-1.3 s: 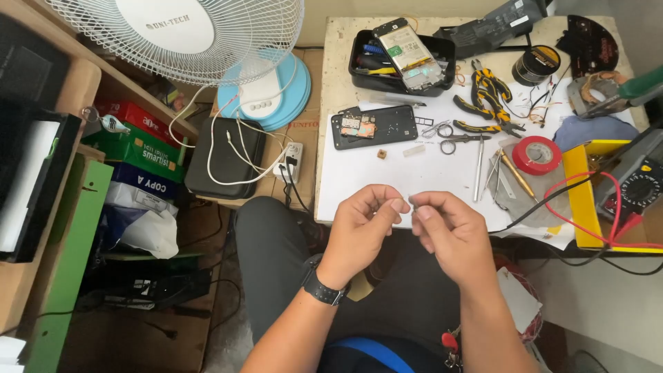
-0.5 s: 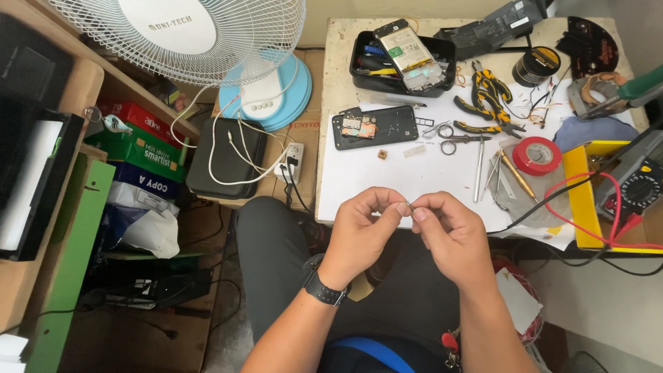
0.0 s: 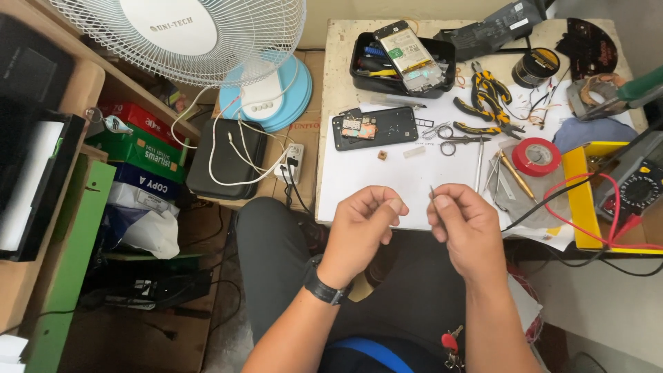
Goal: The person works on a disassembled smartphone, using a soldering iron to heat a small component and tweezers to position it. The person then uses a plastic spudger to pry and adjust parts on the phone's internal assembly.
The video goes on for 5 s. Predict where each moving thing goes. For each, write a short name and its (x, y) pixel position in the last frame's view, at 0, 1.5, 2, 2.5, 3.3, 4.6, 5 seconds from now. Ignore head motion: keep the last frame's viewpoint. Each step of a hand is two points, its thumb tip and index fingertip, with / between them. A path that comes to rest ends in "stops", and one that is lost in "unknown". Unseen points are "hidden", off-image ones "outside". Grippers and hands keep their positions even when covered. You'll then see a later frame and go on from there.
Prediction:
small black scissors: (458, 140) (458, 140) (458, 140) (458, 140) (458, 140) (464, 121) (467, 153)
metal tweezers: (433, 199) (411, 209) (417, 203) (408, 205) (411, 207) (436, 193) (436, 193)
right hand: (443, 196)/(436, 194) (420, 209)/(411, 210) (428, 203)/(418, 199) (419, 207)/(409, 208) (422, 206)/(411, 211) (480, 127)/(480, 133) (505, 146)/(495, 142)

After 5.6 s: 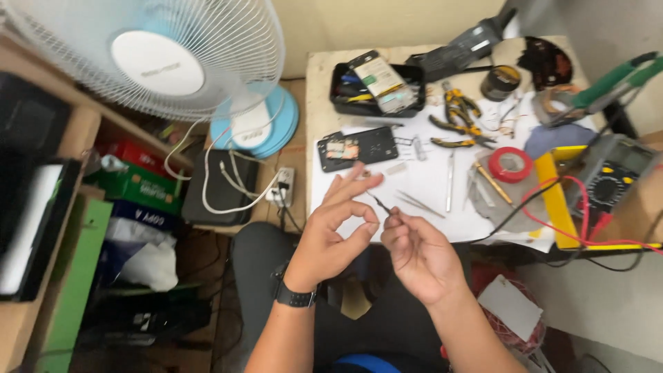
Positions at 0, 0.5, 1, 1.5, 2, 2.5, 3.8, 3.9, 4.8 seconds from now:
small black scissors: (387, 210) (397, 214) (382, 238) (371, 252) (365, 257) (363, 253) (392, 215) (415, 196) (443, 177)
left hand: (376, 225)/(373, 227) (381, 215)/(382, 215) (352, 221)/(355, 222) (356, 235)/(361, 231) (351, 243)/(356, 238) (349, 244)/(354, 240) (326, 236)/(332, 235) (332, 228)/(339, 228) (355, 199)/(362, 199)
right hand: (403, 218)/(393, 210) (379, 235)/(388, 217) (385, 272)/(371, 249) (377, 281)/(368, 265) (371, 287)/(364, 269) (363, 282)/(365, 270) (390, 245)/(394, 212) (416, 219)/(422, 194) (450, 192)/(452, 180)

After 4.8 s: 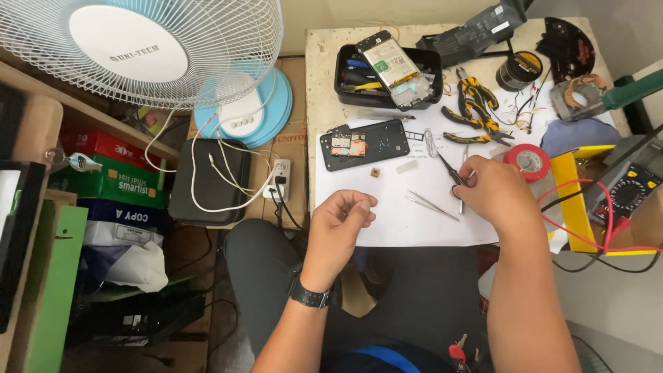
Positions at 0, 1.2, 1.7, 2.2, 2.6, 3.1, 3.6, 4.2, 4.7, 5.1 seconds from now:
green-handled soldering iron: (618, 96) (618, 96) (618, 96) (655, 68) (644, 73) outside (487, 187) (441, 202) (438, 211) (445, 223)
left hand: (365, 204)/(372, 204) (393, 227)/(399, 227) (391, 218)/(393, 223) (382, 210)/(386, 223) (379, 210)/(380, 218) (394, 211)/(395, 221) (347, 209)/(356, 215) (338, 197)/(345, 198) (346, 196)/(352, 201) (347, 198)/(353, 206)
right hand: (462, 192)/(463, 178) (403, 224)/(402, 225) (547, 126)/(590, 109) (649, 67)/(652, 58) (661, 61)/outside outside (515, 188)/(508, 184) (452, 212)/(454, 202) (449, 215)/(449, 211) (456, 223)/(456, 222)

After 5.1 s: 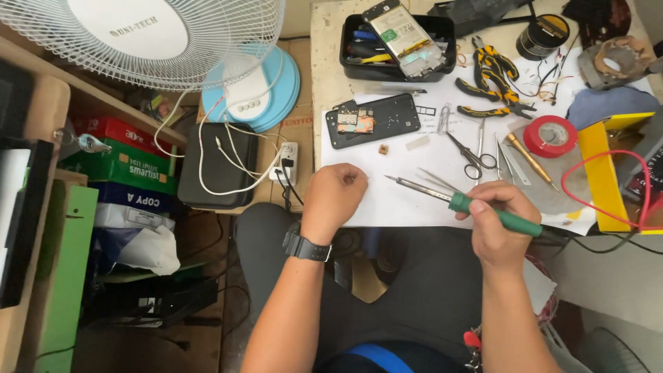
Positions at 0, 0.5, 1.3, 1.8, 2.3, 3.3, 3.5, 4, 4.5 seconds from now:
green-handled soldering iron: (463, 203) (451, 205) (546, 208) (462, 200) (471, 190) (465, 179) (464, 176) (451, 193) (446, 190)
metal tweezers: (439, 180) (439, 180) (368, 181) (323, 182) (342, 179) (408, 245) (398, 228) (345, 187) (346, 181)
left hand: (359, 178)/(364, 187) (357, 176)/(357, 177) (440, 182)/(444, 180) (337, 188)/(329, 182) (347, 185)/(350, 181) (393, 231)/(401, 231) (385, 224)/(393, 215) (351, 191)/(349, 184) (350, 184)/(350, 178)
right hand: (475, 203)/(476, 202) (463, 200)/(464, 204) (575, 211)/(575, 214) (479, 202)/(479, 197) (497, 173)/(489, 189) (491, 172)/(483, 177) (472, 182)/(479, 173) (464, 191)/(464, 189) (459, 186)/(459, 185)

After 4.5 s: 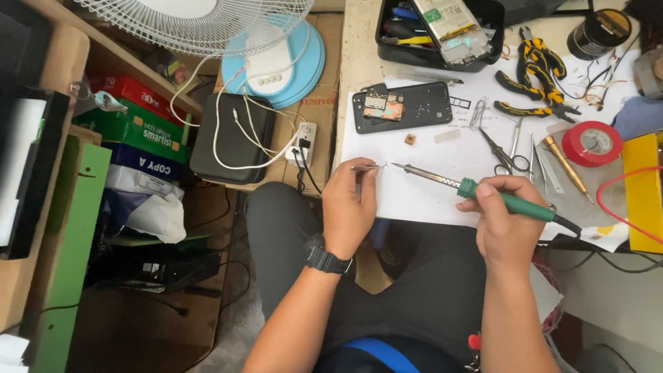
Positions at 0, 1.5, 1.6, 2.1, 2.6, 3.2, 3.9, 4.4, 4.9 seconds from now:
green-handled soldering iron: (469, 189) (453, 205) stops
right hand: (485, 186)/(485, 185) (464, 204)/(468, 206) stops

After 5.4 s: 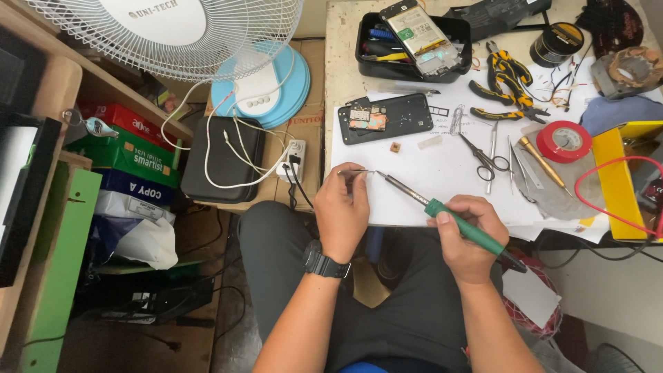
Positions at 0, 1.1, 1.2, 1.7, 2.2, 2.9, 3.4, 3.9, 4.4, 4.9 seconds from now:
green-handled soldering iron: (436, 208) (435, 211) (435, 211) (435, 212) (436, 211) (435, 211) (435, 211) (435, 210) (442, 208) (455, 199)
right hand: (445, 209)/(450, 209) (443, 211)/(449, 211) (442, 211)/(450, 210) (443, 212)/(450, 211) (444, 212)/(450, 210) (443, 212)/(450, 210) (443, 212)/(450, 210) (442, 213)/(451, 211) (451, 209)/(457, 208) (468, 202)/(472, 199)

